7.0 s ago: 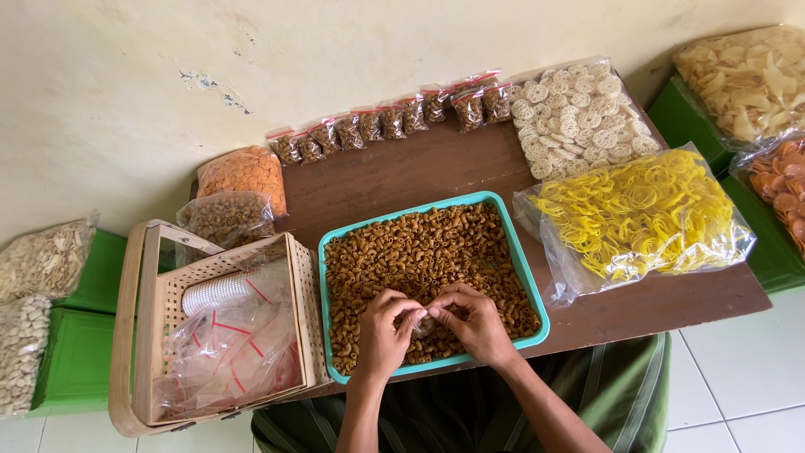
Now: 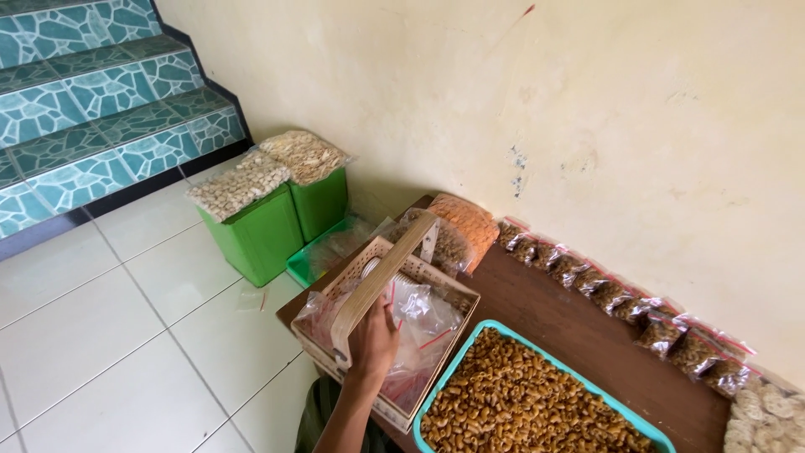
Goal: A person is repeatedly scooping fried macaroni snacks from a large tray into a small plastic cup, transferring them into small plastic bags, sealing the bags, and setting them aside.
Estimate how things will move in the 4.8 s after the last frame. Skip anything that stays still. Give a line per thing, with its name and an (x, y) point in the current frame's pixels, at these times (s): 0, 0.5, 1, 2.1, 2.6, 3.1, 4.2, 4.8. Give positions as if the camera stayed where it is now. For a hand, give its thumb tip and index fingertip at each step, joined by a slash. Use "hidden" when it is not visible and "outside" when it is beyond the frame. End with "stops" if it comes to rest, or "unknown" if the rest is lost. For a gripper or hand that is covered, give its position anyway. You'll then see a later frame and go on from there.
small clear zip bag with red strip: hidden (392, 290) (472, 374) (522, 445) (525, 443) (513, 451) (538, 452) outside
left hand: (390, 315)/(388, 304) (397, 306)/(392, 310) (466, 404)/(452, 414) outside outside outside outside outside

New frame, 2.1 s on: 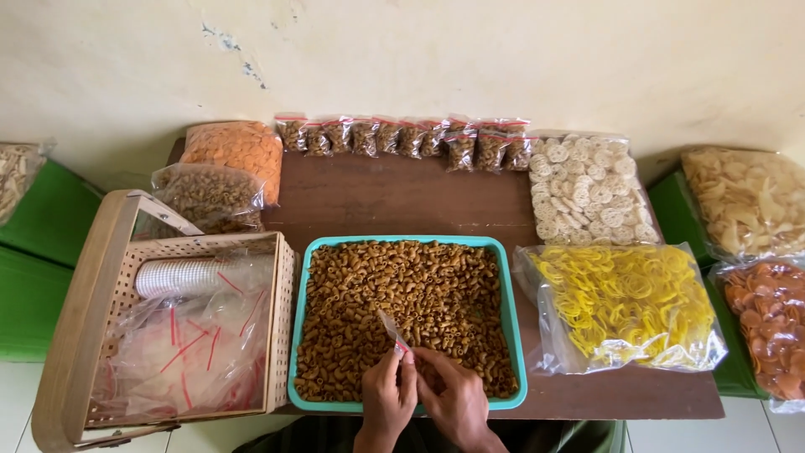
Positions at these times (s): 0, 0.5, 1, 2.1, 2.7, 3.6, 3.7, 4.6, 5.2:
small clear zip bag with red strip: (394, 333) (393, 332) (386, 347) (407, 331) (409, 373) (359, 364) (357, 364) (349, 351) (354, 353)
left hand: (410, 357)/(412, 360) (412, 358)/(406, 371) (408, 367)/(409, 369) (393, 374)/(392, 355) (413, 365)/(404, 362) (386, 363)/(355, 337) (386, 358)/(349, 333) (370, 346)/(335, 323) (376, 342)/(351, 338)
right hand: (413, 371)/(416, 349) (414, 367)/(413, 358) (419, 369)/(414, 360) (423, 357)/(424, 358) (423, 366)/(424, 360) (351, 311)/(359, 287) (355, 307)/(363, 297) (349, 318)/(358, 279) (356, 334)/(358, 332)

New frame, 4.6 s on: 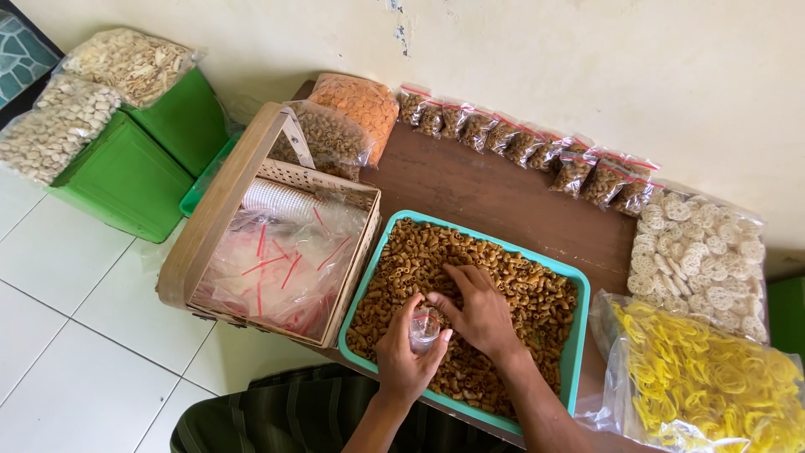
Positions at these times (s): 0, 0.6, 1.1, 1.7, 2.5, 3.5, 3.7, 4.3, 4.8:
left hand: (446, 331)/(419, 298) (447, 331)/(424, 317) (439, 337)/(416, 313) (439, 331)/(415, 313) (442, 336)/(412, 313) (440, 333)/(423, 318) stops
right hand: (431, 298)/(446, 264) (436, 315)/(435, 314) (423, 304)/(431, 290) (442, 297)/(435, 292) (424, 304)/(428, 298) (429, 297)/(440, 270) (424, 314)/(428, 294) (429, 309)/(437, 279) (437, 305)/(437, 289)

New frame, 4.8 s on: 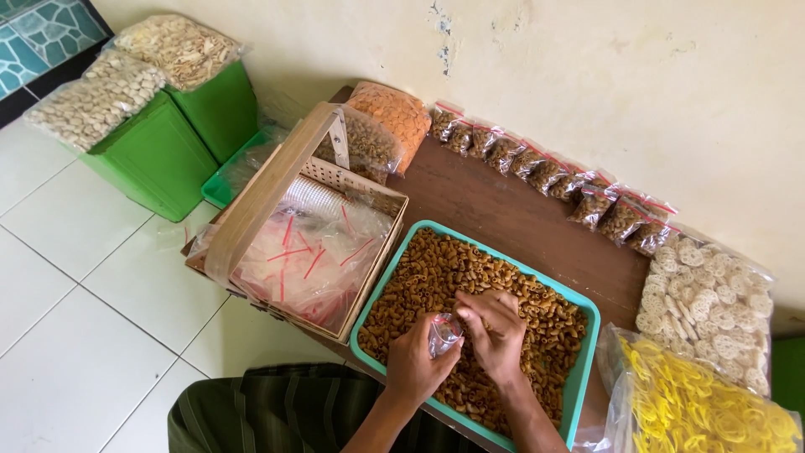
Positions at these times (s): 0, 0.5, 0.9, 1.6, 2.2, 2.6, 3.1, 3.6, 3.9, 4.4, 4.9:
right hand: (460, 311)/(461, 295) (442, 315)/(447, 294) (462, 302)/(463, 295) (443, 318)/(448, 309) (458, 305)/(463, 291) (466, 303)/(467, 288) (456, 322)/(455, 287) (443, 327)/(448, 299) (445, 328)/(442, 313) (456, 327)/(444, 325) (436, 327)/(439, 311)

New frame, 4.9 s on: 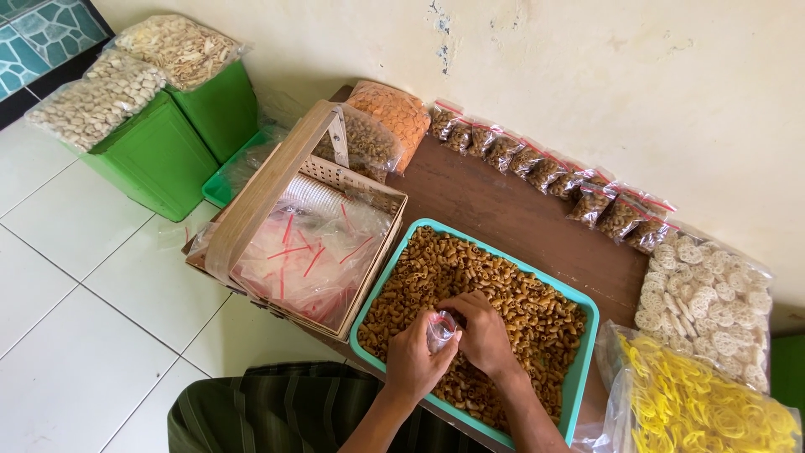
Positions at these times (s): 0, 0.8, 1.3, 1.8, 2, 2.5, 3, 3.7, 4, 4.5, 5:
right hand: (437, 323)/(440, 306) (442, 317)/(448, 286) (463, 304)/(460, 298) (453, 295)/(455, 282) (445, 309)/(448, 289) (442, 307)/(443, 300) (458, 306)/(466, 302) (460, 311)/(450, 305) (442, 304)/(447, 290) (446, 303)/(445, 294) (453, 314)/(446, 313)

